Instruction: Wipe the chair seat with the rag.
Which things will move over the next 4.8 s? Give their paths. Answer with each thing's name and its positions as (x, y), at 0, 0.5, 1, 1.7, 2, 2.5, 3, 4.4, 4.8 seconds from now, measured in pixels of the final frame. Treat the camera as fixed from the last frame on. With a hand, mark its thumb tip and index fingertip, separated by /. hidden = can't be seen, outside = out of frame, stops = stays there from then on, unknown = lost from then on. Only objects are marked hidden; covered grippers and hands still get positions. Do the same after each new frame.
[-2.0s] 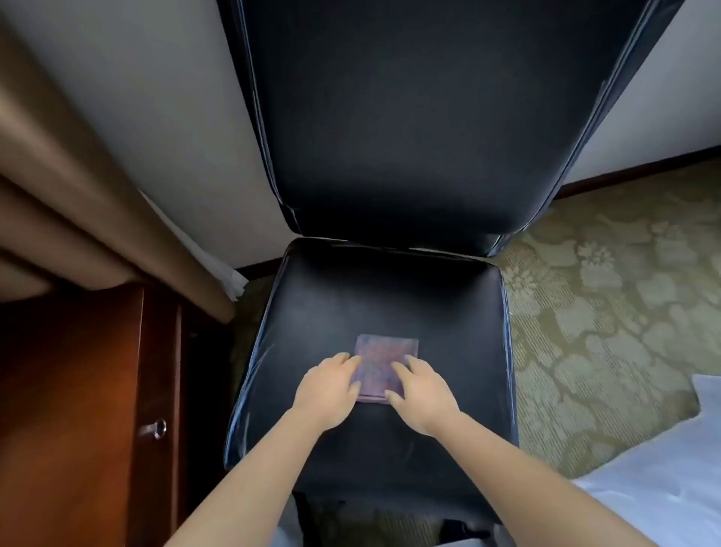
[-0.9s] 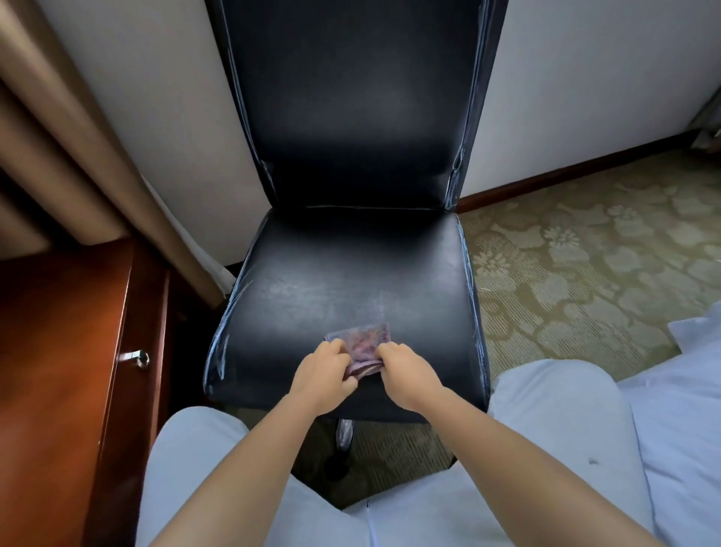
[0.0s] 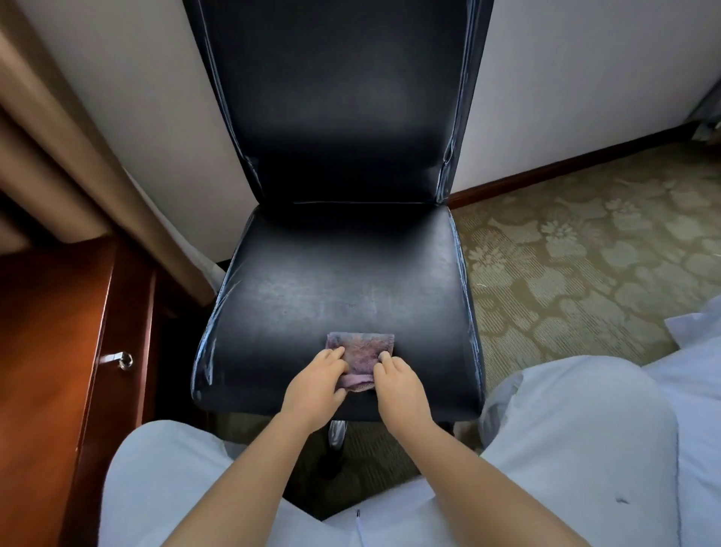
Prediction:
small purple rag: (359, 359) (394, 343) (392, 365) (405, 336) (383, 336) (382, 337) (397, 333) (363, 383) (367, 410)
black leather swivel chair: (349, 232) (333, 232) (313, 240) (294, 244) (288, 252) (281, 259) (281, 265) stops
left hand: (347, 382)/(350, 368) (391, 361)/(389, 356) (378, 368)/(376, 351) (396, 339)/(389, 331) (360, 335)/(361, 335) (363, 336)/(362, 337) (379, 331)/(381, 322) (323, 401)/(328, 389) (313, 417)/(311, 418)
right hand: (381, 403)/(377, 383) (419, 346)/(418, 345) (405, 362)/(403, 350) (417, 339)/(418, 329) (396, 352)/(394, 342) (391, 341)/(393, 321) (406, 331)/(409, 324) (357, 395)/(358, 367) (367, 415)/(364, 394)

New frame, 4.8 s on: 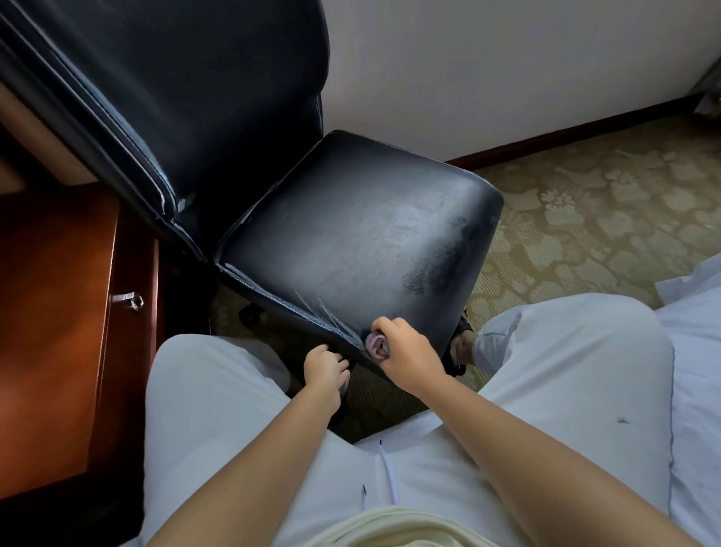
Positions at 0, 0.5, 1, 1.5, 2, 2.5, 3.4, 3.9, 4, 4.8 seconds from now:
small purple rag: (377, 345) (382, 352) (417, 338) (445, 348) (427, 344) (408, 349) (449, 361) (438, 350) (451, 355) (445, 347)
left hand: (325, 352)/(322, 357) (337, 359)/(330, 351) (359, 354)/(354, 349) (373, 350)/(365, 347) (367, 365)/(374, 332) (368, 339)/(383, 297) (373, 339)/(386, 304) stops
right hand: (377, 350)/(375, 330) (381, 358)/(379, 339) (409, 341)/(423, 322) (441, 348)/(451, 337) (427, 334)/(432, 331) (402, 351)/(407, 340) (461, 356)/(466, 356) (446, 349)/(445, 348) (461, 352)/(457, 349) (457, 344)/(456, 347)

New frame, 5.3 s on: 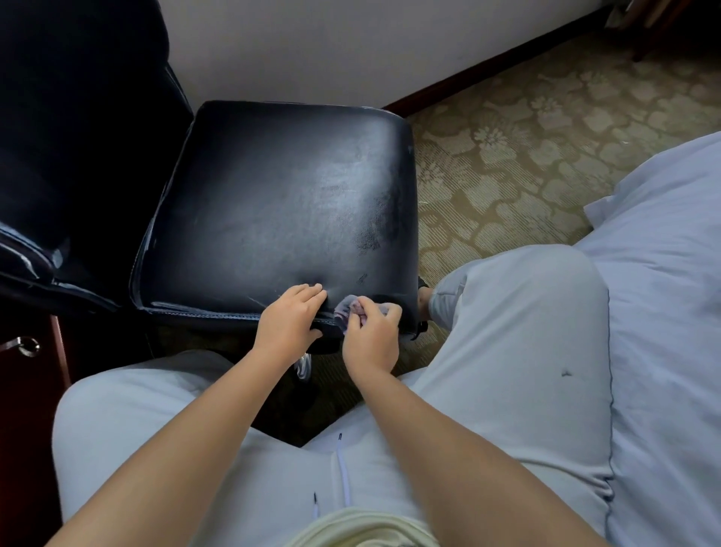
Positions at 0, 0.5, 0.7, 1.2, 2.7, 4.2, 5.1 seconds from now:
small purple rag: (353, 311) (360, 315) (342, 324) (327, 319) (323, 320) (303, 318) (335, 307)
black leather swivel chair: (191, 199) (186, 200) (184, 202) (177, 202) (178, 204) (178, 203) (170, 216)
left hand: (321, 326)/(325, 282) (318, 324)/(325, 281) (314, 327)/(319, 282) (308, 322)/(313, 274) (286, 321)/(301, 276) (255, 322)/(248, 272) (292, 318)/(275, 281)
right hand: (358, 305)/(355, 302) (367, 311)/(361, 302) (339, 335)/(341, 328) (327, 338)/(325, 329) (322, 321)/(325, 322) (305, 326)/(310, 323) (333, 307)/(334, 301)

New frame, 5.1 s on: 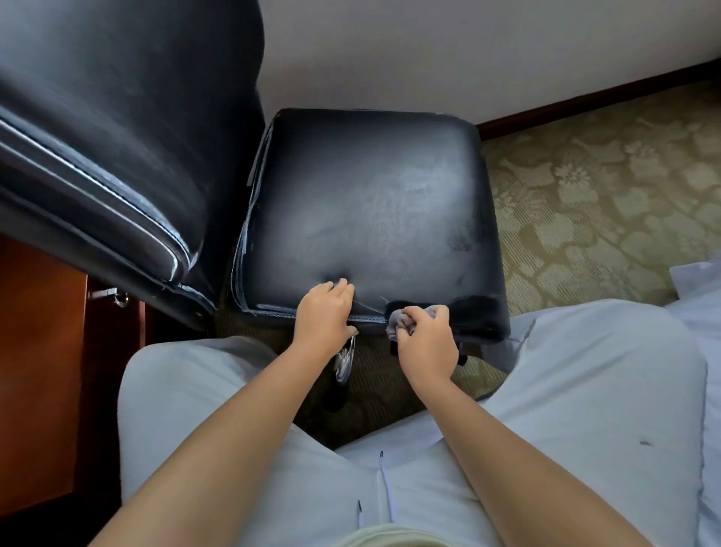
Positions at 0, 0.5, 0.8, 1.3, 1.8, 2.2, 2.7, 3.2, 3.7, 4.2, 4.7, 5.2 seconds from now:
small purple rag: (403, 324) (411, 313) (411, 309) (417, 297) (403, 290) (397, 291) (395, 317) (399, 313) (401, 314) (383, 317) (373, 321) (372, 320)
black leather swivel chair: (273, 205) (274, 220) stops
left hand: (358, 324)/(349, 285) (380, 323)/(378, 279) (374, 325)/(381, 275) (376, 323)/(382, 273) (375, 325)/(376, 271) (375, 323)/(374, 269) (373, 324)/(376, 267) (368, 324)/(377, 273) (366, 323)/(378, 271) (363, 320)/(373, 270) (353, 329)/(358, 275) (341, 331)/(357, 276)
right hand: (402, 323)/(403, 317) (411, 313)/(410, 308) (411, 308)/(411, 309) (421, 293)/(422, 292) (393, 305)/(396, 306) (391, 300)/(394, 298) (387, 331)/(391, 323) (390, 327)/(393, 320) (389, 326)/(390, 316) (371, 331)/(373, 320) (365, 336)/(365, 323) (359, 332)/(362, 322)

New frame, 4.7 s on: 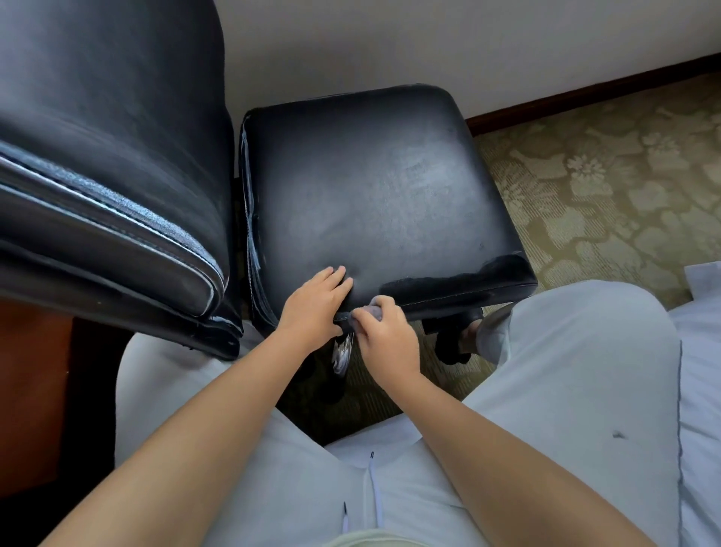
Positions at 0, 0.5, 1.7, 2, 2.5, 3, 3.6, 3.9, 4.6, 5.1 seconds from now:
small purple rag: (367, 315) (366, 313) (349, 313) (338, 320) (332, 318) (327, 321) (318, 316) (325, 315) (354, 319) (333, 322)
black leather swivel chair: (266, 206) (267, 207) (261, 212) (258, 214) (258, 214) (258, 214) (258, 214) (258, 214) (259, 226) (256, 221)
left hand: (347, 322)/(353, 266) (335, 324)/(352, 267) (305, 370)/(304, 345) (300, 358)/(289, 325) (308, 366)/(288, 325) (305, 366)/(295, 328) (304, 364)/(299, 330) (300, 367)/(306, 349) (304, 364)/(309, 349) (299, 372)/(303, 366)
right hand: (359, 330)/(359, 316) (353, 326)/(356, 315) (339, 326)/(341, 315) (333, 333)/(334, 325) (323, 332)/(324, 324) (323, 336)/(323, 328) (318, 330)/(318, 324) (331, 340)/(326, 319) (351, 324)/(353, 314) (335, 349)/(332, 338)

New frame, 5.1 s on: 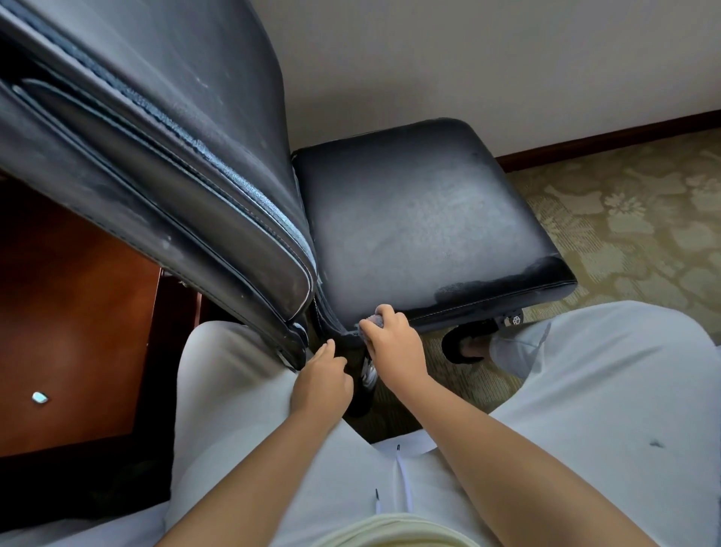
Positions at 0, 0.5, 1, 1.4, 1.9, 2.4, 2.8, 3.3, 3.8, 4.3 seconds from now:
small purple rag: (372, 324) (361, 323) (360, 327) (344, 321) (337, 313) (337, 302) (329, 302) (326, 301) (323, 303) (350, 313)
left hand: (339, 365)/(342, 362) (336, 363)/(342, 366) (338, 369)/(349, 363) (335, 374)/(350, 368) (329, 374)/(347, 366) (332, 375)/(349, 369) (334, 375)/(350, 369) (336, 376)/(349, 374) (337, 377)/(349, 383) (334, 373)/(344, 379)
right hand: (372, 350)/(370, 338) (359, 341)/(359, 335) (359, 343)/(360, 337) (337, 339)/(341, 336) (331, 330)/(333, 326) (327, 310)/(330, 306) (323, 313)/(322, 313) (325, 310)/(323, 308) (322, 315)/(318, 315) (345, 307)/(351, 305)

